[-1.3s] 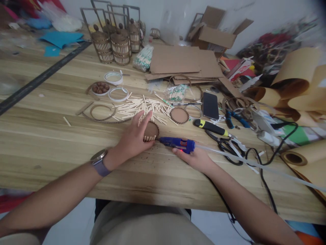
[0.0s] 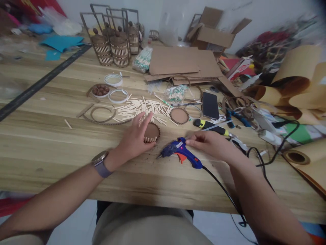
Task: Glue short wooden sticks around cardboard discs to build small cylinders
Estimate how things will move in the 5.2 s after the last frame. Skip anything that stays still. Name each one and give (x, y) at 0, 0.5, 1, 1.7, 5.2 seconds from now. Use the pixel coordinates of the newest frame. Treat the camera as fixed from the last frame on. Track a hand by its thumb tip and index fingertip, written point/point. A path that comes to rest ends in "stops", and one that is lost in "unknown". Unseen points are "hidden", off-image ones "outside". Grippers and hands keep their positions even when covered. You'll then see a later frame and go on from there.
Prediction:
short wooden stick: hidden hidden (166, 123) (158, 138) hidden
right hand: (183, 142)/(193, 149) (163, 121)/(163, 123) (170, 125)/(165, 124) (160, 140)/(159, 140) (192, 170)/(189, 164)

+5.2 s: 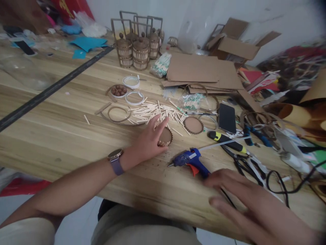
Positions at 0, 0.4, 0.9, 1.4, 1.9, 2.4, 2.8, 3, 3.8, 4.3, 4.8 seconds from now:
blue hot glue gun: (190, 159) (189, 160) (215, 155) (202, 150) (201, 149) (194, 152) (194, 150) (193, 151) (193, 153) (192, 153) (190, 152)
left hand: (165, 147)/(171, 118) (164, 146)/(168, 116) (165, 145)/(168, 117) (164, 144)/(168, 115) stops
right hand: (208, 187)/(203, 179) (199, 173)/(199, 171) (202, 166)/(205, 172) (191, 154)/(190, 152) (190, 155)/(191, 157) (184, 156)/(181, 151) (185, 155)/(181, 152) (184, 156)/(180, 152) (184, 158)/(182, 156) (184, 157)/(180, 154) (182, 156)/(179, 152)

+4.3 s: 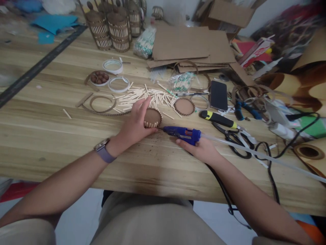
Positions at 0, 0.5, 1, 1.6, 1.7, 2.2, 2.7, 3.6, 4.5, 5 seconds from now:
blue hot glue gun: (183, 134) (181, 133) (181, 132) (181, 133) (181, 133) (181, 133) (181, 133) (193, 133) (183, 141) (183, 141)
right hand: (175, 139)/(172, 137) (174, 138)/(171, 135) (173, 137)/(171, 136) (173, 138)/(172, 136) (173, 137)/(172, 136) (173, 137)/(171, 136) (173, 138)/(171, 136) (187, 137)/(187, 145) (174, 119)/(170, 117) (172, 119)/(171, 120)

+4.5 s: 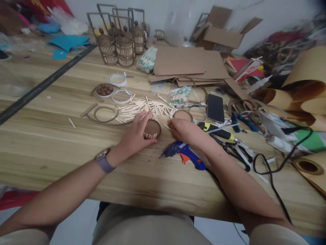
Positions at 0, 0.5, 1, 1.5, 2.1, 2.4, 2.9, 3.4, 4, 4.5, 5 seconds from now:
blue hot glue gun: (181, 150) (181, 150) (181, 150) (181, 150) (181, 150) (181, 150) (181, 150) (181, 150) (181, 150) (184, 146) (187, 133)
short wooden stick: (167, 127) (167, 130) (169, 125) (165, 127) (159, 136) (158, 136) (158, 137) (157, 137) (155, 136) hidden hidden
right hand: (173, 129)/(170, 127) (171, 129)/(170, 130) (171, 126)/(167, 126) (167, 127)/(163, 129) (161, 136)/(155, 133) (161, 136)/(152, 132) (159, 136)/(151, 133) (159, 135)/(152, 134) (181, 140)/(189, 146) (187, 156)/(191, 153) (180, 143)/(182, 144)

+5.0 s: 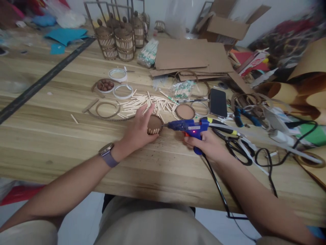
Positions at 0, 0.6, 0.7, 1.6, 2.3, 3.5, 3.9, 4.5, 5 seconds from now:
blue hot glue gun: (190, 127) (185, 136) (184, 136) (182, 138) (190, 132) (183, 146) stops
short wooden stick: (177, 119) (177, 119) (177, 119) (177, 119) (177, 119) (176, 117) (170, 125) (161, 132) (161, 132)
right hand: (182, 138)/(185, 139) (178, 142)/(174, 140) (177, 142)/(174, 139) (175, 142)/(173, 141) (182, 137)/(184, 143) (181, 121)/(179, 121) (170, 127)/(165, 127) (163, 130)/(160, 132) (162, 130)/(160, 131)

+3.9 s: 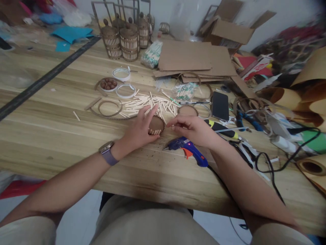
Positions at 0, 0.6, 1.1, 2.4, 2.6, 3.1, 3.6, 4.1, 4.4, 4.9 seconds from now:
blue hot glue gun: (185, 146) (185, 146) (185, 146) (185, 146) (185, 146) (185, 145) (190, 142) (201, 136) (191, 142) (187, 144)
short wooden stick: (172, 126) (163, 132) (162, 132) (162, 133) (162, 133) (160, 132) (159, 133) (159, 134) (160, 136) (160, 136)
right hand: (172, 128)/(166, 128) (164, 131)/(161, 132) (164, 131)/(161, 132) (164, 130)/(162, 133) (164, 132)/(160, 130) (190, 146)/(196, 150) (193, 150)/(199, 152) (192, 147)/(197, 148) (184, 149)/(182, 148) (180, 150)/(182, 150)

